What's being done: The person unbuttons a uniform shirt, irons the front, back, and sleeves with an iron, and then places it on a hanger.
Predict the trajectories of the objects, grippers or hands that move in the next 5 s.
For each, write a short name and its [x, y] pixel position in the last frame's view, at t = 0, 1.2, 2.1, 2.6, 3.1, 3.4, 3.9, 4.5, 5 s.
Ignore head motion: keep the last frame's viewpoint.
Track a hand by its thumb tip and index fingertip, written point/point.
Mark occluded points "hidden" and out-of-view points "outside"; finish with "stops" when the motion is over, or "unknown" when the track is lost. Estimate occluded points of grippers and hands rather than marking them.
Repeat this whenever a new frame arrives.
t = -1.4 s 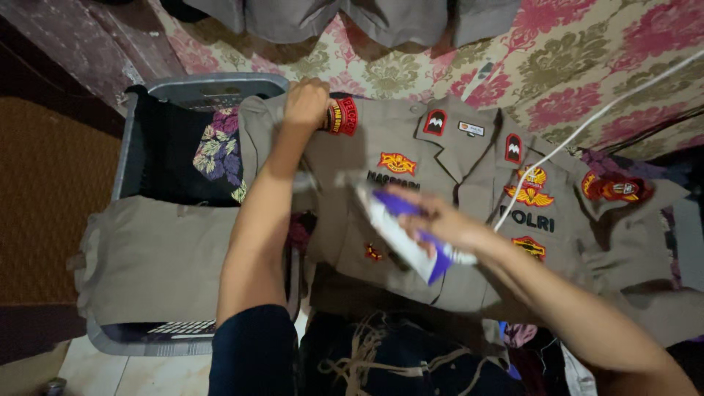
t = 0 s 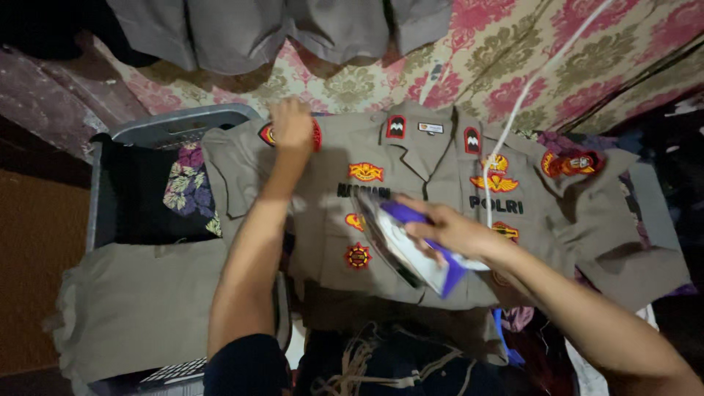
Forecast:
purple and white iron: [411, 244] [488, 225] [539, 210] [545, 205] [579, 214] [584, 205] [702, 293] [693, 210] [686, 223]
khaki police uniform shirt with badges: [416, 220] [462, 220] stops
left hand: [307, 116]/[303, 105] [388, 147]/[383, 121] [444, 198]/[429, 154] [444, 196]/[430, 153] [445, 192]/[431, 149] [445, 189]/[432, 147] [441, 187]/[429, 147] [333, 172]/[335, 163] [290, 213]/[282, 221]
right hand: [408, 231]/[395, 200] [463, 212]/[450, 182] [515, 191]/[506, 176] [525, 182]/[522, 164] [569, 185]/[561, 174] [571, 180]/[561, 171] [671, 253]/[656, 235] [686, 198]/outside [591, 241]/[598, 258]

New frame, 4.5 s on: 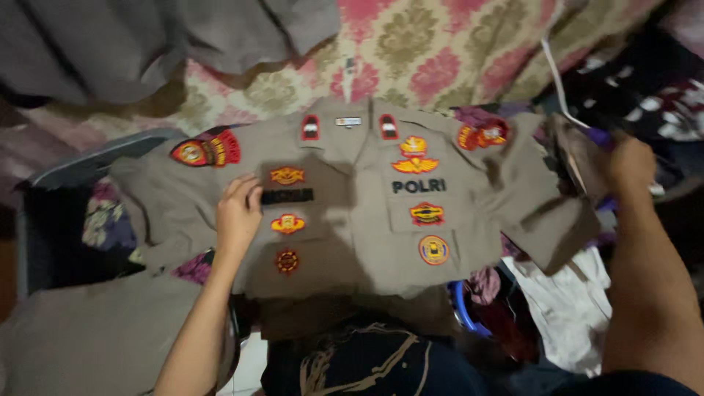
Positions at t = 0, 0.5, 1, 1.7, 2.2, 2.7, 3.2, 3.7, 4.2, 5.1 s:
purple and white iron: [594, 160] [580, 173] [580, 173] [580, 173] [580, 173] [580, 173] [580, 173] [580, 173] [595, 166] [453, 140]
khaki police uniform shirt with badges: [354, 215] [354, 215] [351, 222] [346, 212] [348, 174] [350, 190] [342, 182] [340, 182] [351, 179] [351, 179]
left hand: [257, 188]/[258, 178] [222, 235]/[216, 245] [221, 235]/[220, 241] [186, 158]/[190, 151] [214, 111]/[209, 117] [225, 149]/[209, 134] [232, 208]/[209, 190] [233, 234]/[217, 199] [422, 171]/[418, 139] [404, 136]/[401, 136]
right hand: [596, 149]/[610, 134] [522, 205]/[532, 220] [513, 222]/[510, 228] [528, 115]/[502, 110] [489, 73]/[478, 82] [466, 134]/[468, 121] [457, 197]/[460, 195] [497, 225]/[499, 220] [593, 147]/[619, 152] [452, 137]/[454, 121]

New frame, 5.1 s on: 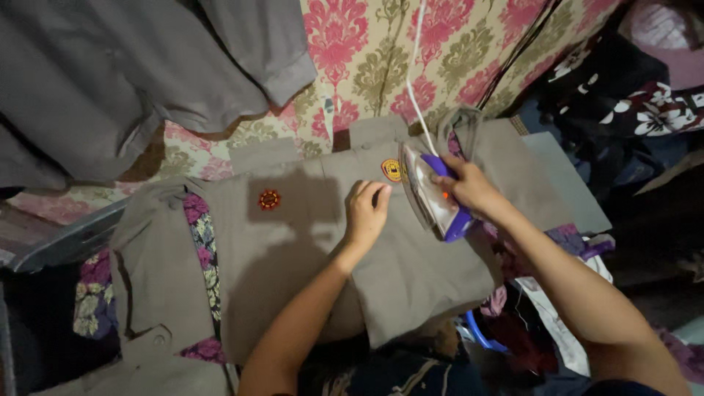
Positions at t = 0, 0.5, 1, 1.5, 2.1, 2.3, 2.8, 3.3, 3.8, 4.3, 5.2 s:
purple and white iron: [438, 192] [443, 194] [458, 197] [466, 198] [454, 242] [385, 214] [428, 308] [489, 256] [484, 230] [465, 213] [300, 278]
left hand: [388, 188]/[385, 188] [394, 190]/[390, 189] [418, 204]/[406, 169] [414, 210]/[416, 181] [368, 263]/[374, 234] [360, 266]/[364, 241] [348, 248]/[345, 240] [379, 261]/[364, 219] [373, 268]/[360, 230] [365, 269]/[356, 231] [247, 260]/[237, 244]
right hand: [437, 182]/[436, 164] [442, 177]/[444, 151] [456, 176]/[460, 150] [461, 177]/[465, 152] [466, 218]/[463, 189] [384, 186]/[383, 164] [439, 278]/[427, 240] [488, 224]/[496, 201] [474, 201]/[470, 177] [460, 181]/[461, 158] [306, 236]/[299, 224]

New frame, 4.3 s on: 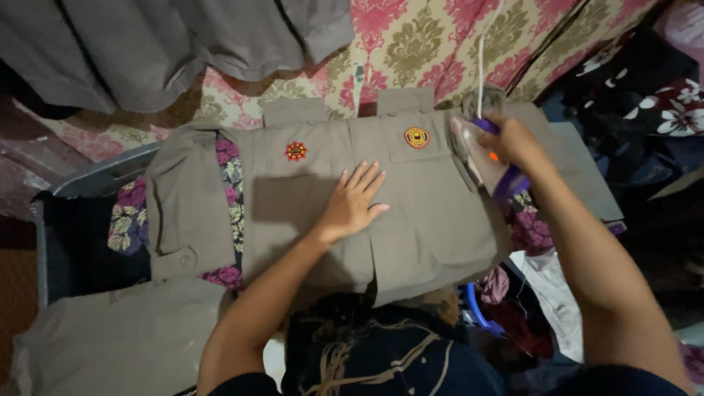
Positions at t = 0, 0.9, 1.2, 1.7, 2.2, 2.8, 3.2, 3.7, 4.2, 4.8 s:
purple and white iron: [486, 156] [357, 180] [370, 208] [303, 187] [304, 172] [299, 222] [324, 234] [288, 242] [318, 165] [343, 249]
left hand: [386, 208]/[382, 173] [279, 192]/[272, 177] [251, 191]/[231, 177] [248, 196]/[231, 195] [225, 141]/[199, 126] [216, 155]/[202, 143] [207, 168]/[197, 158] [177, 172]/[168, 164] [262, 184]/[246, 165] [240, 157]/[242, 156]
right hand: [482, 141]/[485, 121] [338, 169]/[331, 160] [354, 193]/[343, 176] [279, 176]/[272, 158] [278, 157]/[266, 144] [273, 221]/[258, 195] [300, 229]/[276, 210] [267, 244]/[244, 227] [292, 152]/[291, 149] [319, 240]/[305, 220]

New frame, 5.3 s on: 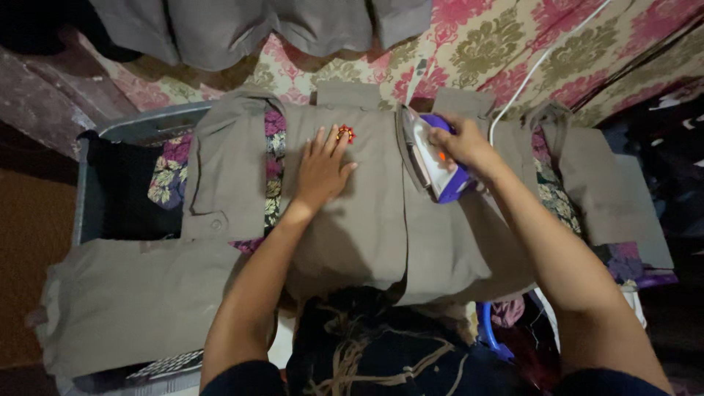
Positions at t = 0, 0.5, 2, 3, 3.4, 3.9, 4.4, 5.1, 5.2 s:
purple and white iron: [435, 157] [484, 262] [620, 253] [576, 218] [404, 185] [338, 170] [332, 178] [312, 223] [318, 199]
khaki police uniform shirt with badges: [403, 185] [403, 185] [395, 180] [396, 182] [394, 169] stops
left hand: [355, 167]/[345, 133] [373, 168]/[364, 137] [286, 102]/[279, 82] [288, 177]/[277, 155] [278, 181]/[263, 157] [277, 195]/[265, 164] [282, 209]/[265, 178] [267, 159]/[261, 150] [278, 144]/[272, 137]
right hand: [432, 133]/[429, 120] [487, 249]/[482, 219] [523, 110]/[534, 91] [590, 206]/[594, 187] [406, 177]/[402, 152] [330, 161]/[322, 135] [319, 168]/[315, 160] [296, 217]/[306, 176] [302, 182]/[313, 149]

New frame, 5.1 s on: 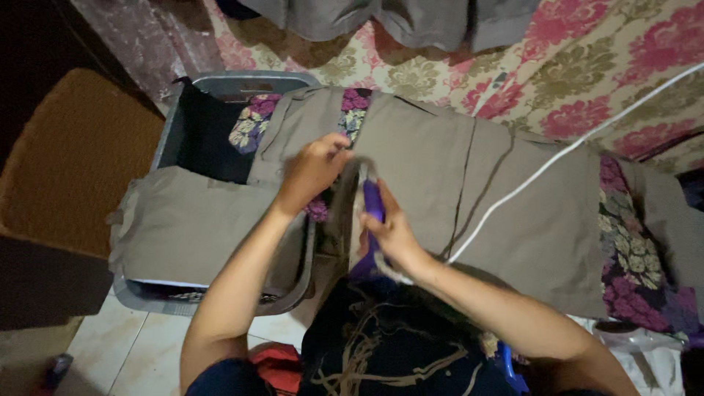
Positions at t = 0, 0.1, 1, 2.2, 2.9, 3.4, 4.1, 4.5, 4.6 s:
purple and white iron: [370, 225] [380, 204] [483, 197] [532, 228] [573, 227] [605, 204] [619, 284] [557, 308] [579, 318]
left hand: [349, 154]/[346, 144] [364, 143]/[360, 134] [408, 163]/[406, 133] [521, 175]/[515, 154] [518, 202]/[514, 159] [519, 202]/[516, 160] [517, 197]/[513, 158] stops
right hand: [362, 217]/[380, 179] [375, 184]/[392, 155] [491, 174]/[494, 153] [548, 208]/[554, 186] [597, 207]/[610, 189] [628, 184]/[637, 173] [651, 270]/[662, 249] [581, 298]/[596, 268] [604, 307]/[619, 279]

